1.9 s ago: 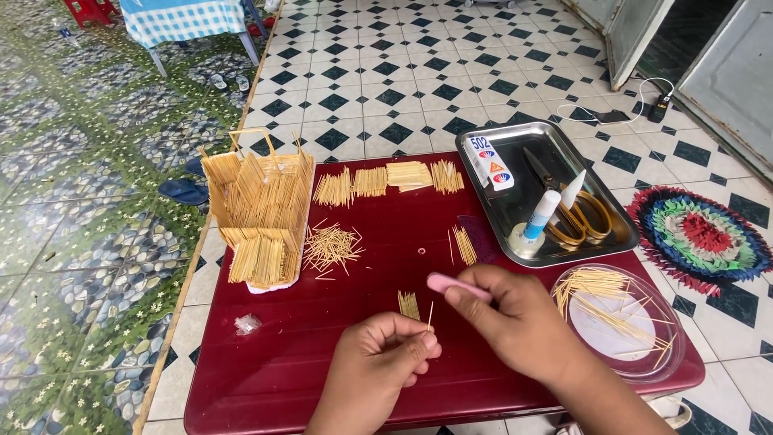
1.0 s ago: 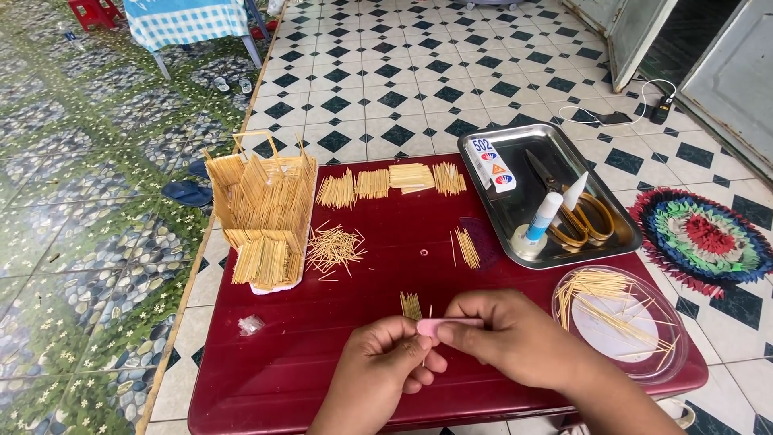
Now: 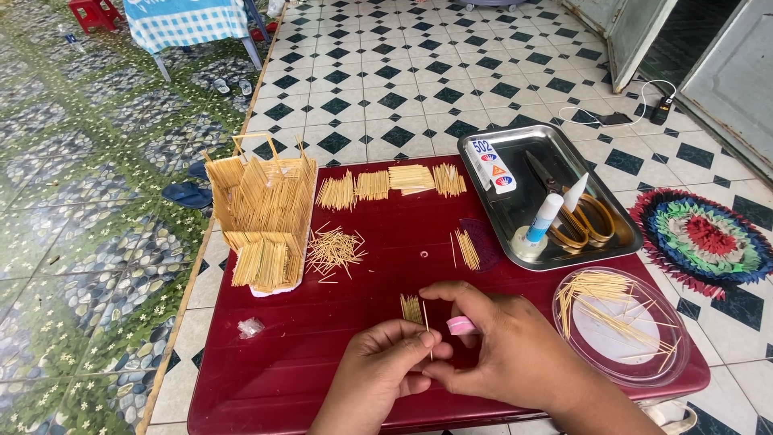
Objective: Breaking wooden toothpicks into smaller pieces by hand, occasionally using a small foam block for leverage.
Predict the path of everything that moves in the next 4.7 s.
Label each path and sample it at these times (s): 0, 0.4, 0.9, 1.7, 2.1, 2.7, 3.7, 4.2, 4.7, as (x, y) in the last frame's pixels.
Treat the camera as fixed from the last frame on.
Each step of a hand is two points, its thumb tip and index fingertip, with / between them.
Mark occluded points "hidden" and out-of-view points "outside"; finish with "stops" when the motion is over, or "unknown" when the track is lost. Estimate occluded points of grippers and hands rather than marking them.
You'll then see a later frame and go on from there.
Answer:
pink foam block: (463, 325) (459, 331) (461, 328) (465, 328) (467, 328) (482, 317) (363, 234) (387, 223) (622, 273)
left hand: (429, 338)/(437, 342) (428, 339)/(437, 345) (424, 338)/(433, 347) (426, 340)/(435, 348) (428, 341)/(435, 351) (419, 338)/(426, 346) (307, 298)/(316, 278) (302, 301)/(313, 279) (336, 308)/(348, 286)
right hand: (439, 375)/(427, 296) (439, 382)/(422, 306) (443, 379)/(431, 308) (445, 380)/(435, 311) (447, 377)/(438, 316) (455, 345)/(442, 299) (356, 247)/(367, 248) (385, 246)/(384, 229) (606, 306)/(613, 301)

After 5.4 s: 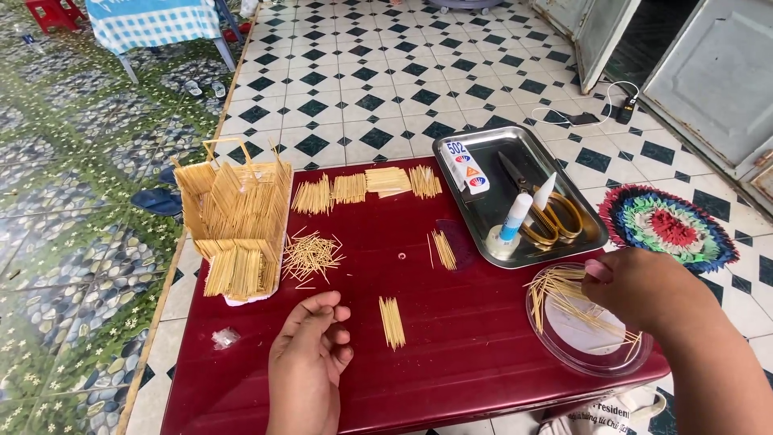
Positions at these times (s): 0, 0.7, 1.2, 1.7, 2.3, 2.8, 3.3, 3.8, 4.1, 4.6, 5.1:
pink foam block: (599, 271) (477, 299) (441, 319) (431, 328) (431, 301) (424, 322) (440, 291) (429, 330) (431, 325) (442, 295) (443, 296)
wooden toothpick: hidden (433, 313) (401, 324) (406, 325) (409, 328) stops
left hand: (325, 314)/(338, 295) (400, 333)/(408, 314) (400, 330)/(409, 328) (409, 342)/(413, 337) (406, 344)/(415, 345) (402, 343)/(418, 348) (396, 339)/(417, 349) (406, 343)/(418, 344) (408, 352)/(418, 346) (411, 356)/(414, 353) (405, 349)/(408, 349)
right hand: (590, 287)/(603, 297) (447, 324)/(447, 333) (417, 344)/(412, 347) (432, 336)/(424, 340) (437, 305)/(442, 332) (424, 328)/(429, 347) (440, 299)/(433, 303) (430, 337)/(430, 352) (431, 332)/(433, 347) (441, 303)/(439, 317) (440, 301)/(427, 309)

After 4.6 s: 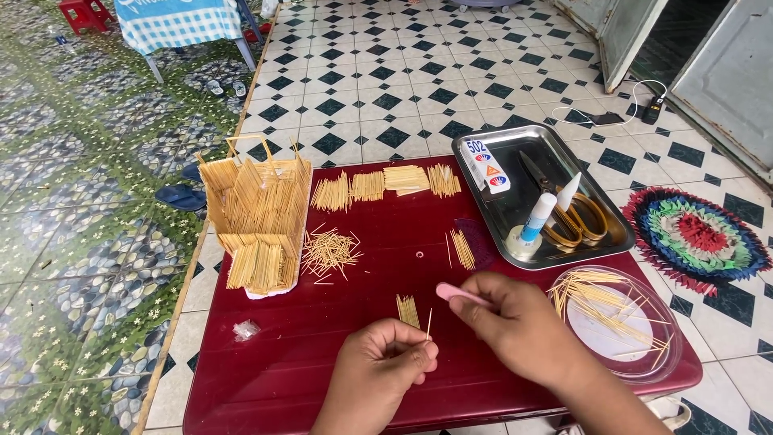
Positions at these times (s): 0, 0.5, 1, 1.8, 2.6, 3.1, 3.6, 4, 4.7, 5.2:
pink foam block: (461, 296) (464, 297) (452, 318) (452, 322) (468, 296) (461, 328) (458, 332) (455, 336) (459, 331) (463, 330)
left hand: (430, 356)/(432, 354) (424, 349)/(427, 349) (424, 340)/(430, 342) (432, 354)/(440, 351) (426, 348)/(439, 350) (429, 341)/(438, 343) stops
right hand: (461, 304)/(459, 319) (461, 302)/(447, 310) (451, 328)/(447, 340) (449, 334)/(449, 349) (465, 319)/(453, 304) (441, 383)/(424, 302) (439, 385)/(425, 308) (438, 384)/(426, 309) (443, 382)/(433, 305) (436, 386)/(433, 291)

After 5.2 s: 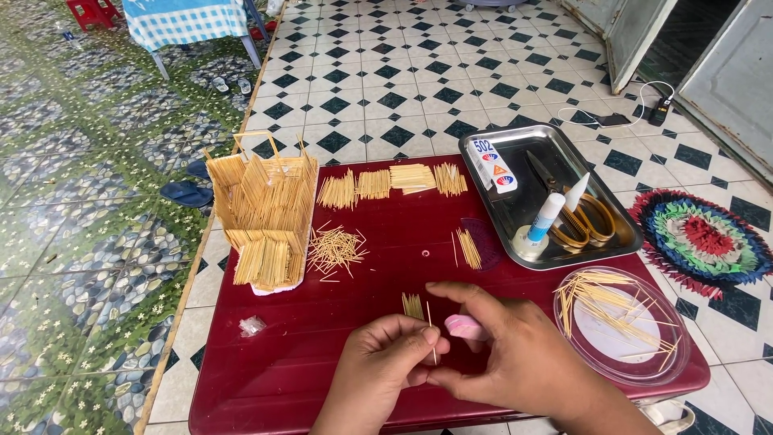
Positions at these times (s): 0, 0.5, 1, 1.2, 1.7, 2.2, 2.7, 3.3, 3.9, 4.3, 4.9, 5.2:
pink foam block: (466, 327) (479, 315) (477, 317) (476, 317) (462, 332) stops
left hand: (429, 335)/(440, 342) (429, 336)/(431, 344) (426, 335)/(433, 340) (426, 333)/(434, 337) (429, 339)/(438, 344) (430, 341)/(439, 346) (438, 345)/(437, 348) (433, 344)/(440, 347) (430, 340)/(441, 345) (439, 345)/(438, 348) (430, 338)/(441, 342) (421, 326)/(427, 328)
right hand: (440, 383)/(437, 288) (455, 358)/(449, 280) (454, 360)/(449, 282) (454, 363)/(447, 283) (436, 384)/(423, 301) (437, 384)/(428, 303) (437, 383)/(429, 303) (439, 384)/(430, 303) (441, 382)/(430, 303) (440, 384)/(430, 304) (441, 383)/(430, 302) (433, 362)/(445, 317)

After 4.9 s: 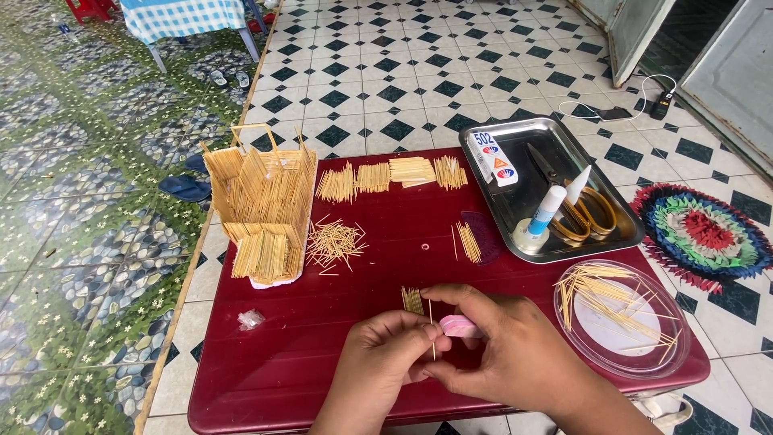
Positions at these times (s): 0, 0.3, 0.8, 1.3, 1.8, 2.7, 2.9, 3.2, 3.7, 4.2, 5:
pink foam block: (459, 325) (465, 325) (493, 252) (501, 248) (600, 276) (465, 300) (457, 310) (465, 308) (454, 279) (448, 296) (458, 282)
wooden toothpick: hidden hidden hidden hidden hidden (435, 307) (425, 315) (424, 317) (434, 326) (426, 326) (429, 321)
left hand: (429, 331)/(439, 335) (419, 319)/(425, 321) (398, 306)/(413, 300) (394, 301)/(412, 298) (388, 302)/(407, 298) (429, 323)/(437, 318) (427, 325)/(432, 323) (424, 324)/(432, 322) (434, 340)/(441, 340) (424, 330)/(441, 336) (429, 326)/(432, 335)
right hand: (440, 376)/(428, 295) (432, 355)/(444, 310) (483, 254)/(501, 263) (494, 268)/(497, 249) (601, 307)/(623, 309) (449, 330)/(449, 336) (439, 339)/(443, 345) (472, 294)/(450, 313) (457, 289)/(453, 296) (457, 295)/(456, 317) (468, 281)/(446, 288)

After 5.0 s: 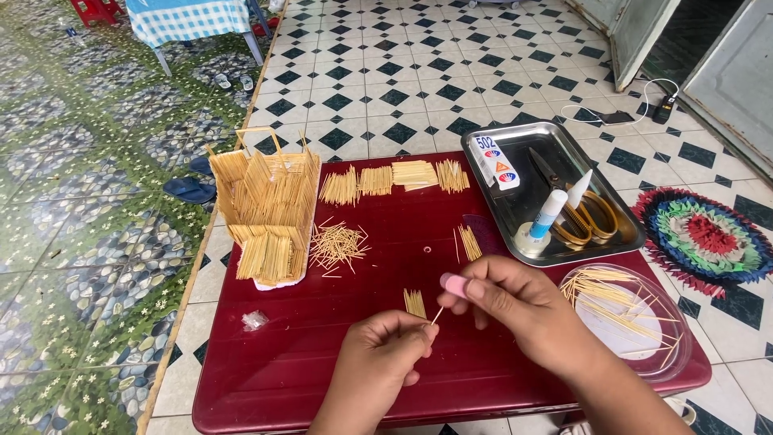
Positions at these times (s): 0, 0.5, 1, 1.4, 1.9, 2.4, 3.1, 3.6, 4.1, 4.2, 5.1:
pink foam block: (460, 286) (446, 317) (451, 322) (449, 324) (450, 287) (467, 323) (460, 330) (464, 327) (473, 331) (471, 330) (354, 225)
left hand: (431, 330)/(435, 339) (435, 341)/(440, 341) (438, 344)/(443, 348) (435, 343)/(447, 348) (427, 340)/(443, 348) (430, 334)/(441, 340) (429, 336)/(439, 347) (428, 334)/(435, 345) (422, 329)/(429, 336) (421, 330)/(427, 334) (350, 302)/(370, 290)
right hand: (470, 286)/(448, 293) (454, 315)/(447, 331) (453, 324)/(451, 338) (453, 325)/(453, 342) (456, 290)/(454, 308) (437, 379)/(432, 282) (440, 381)/(431, 305) (447, 378)/(437, 308) (449, 342)/(449, 334) (451, 342)/(450, 331) (360, 239)/(358, 229)

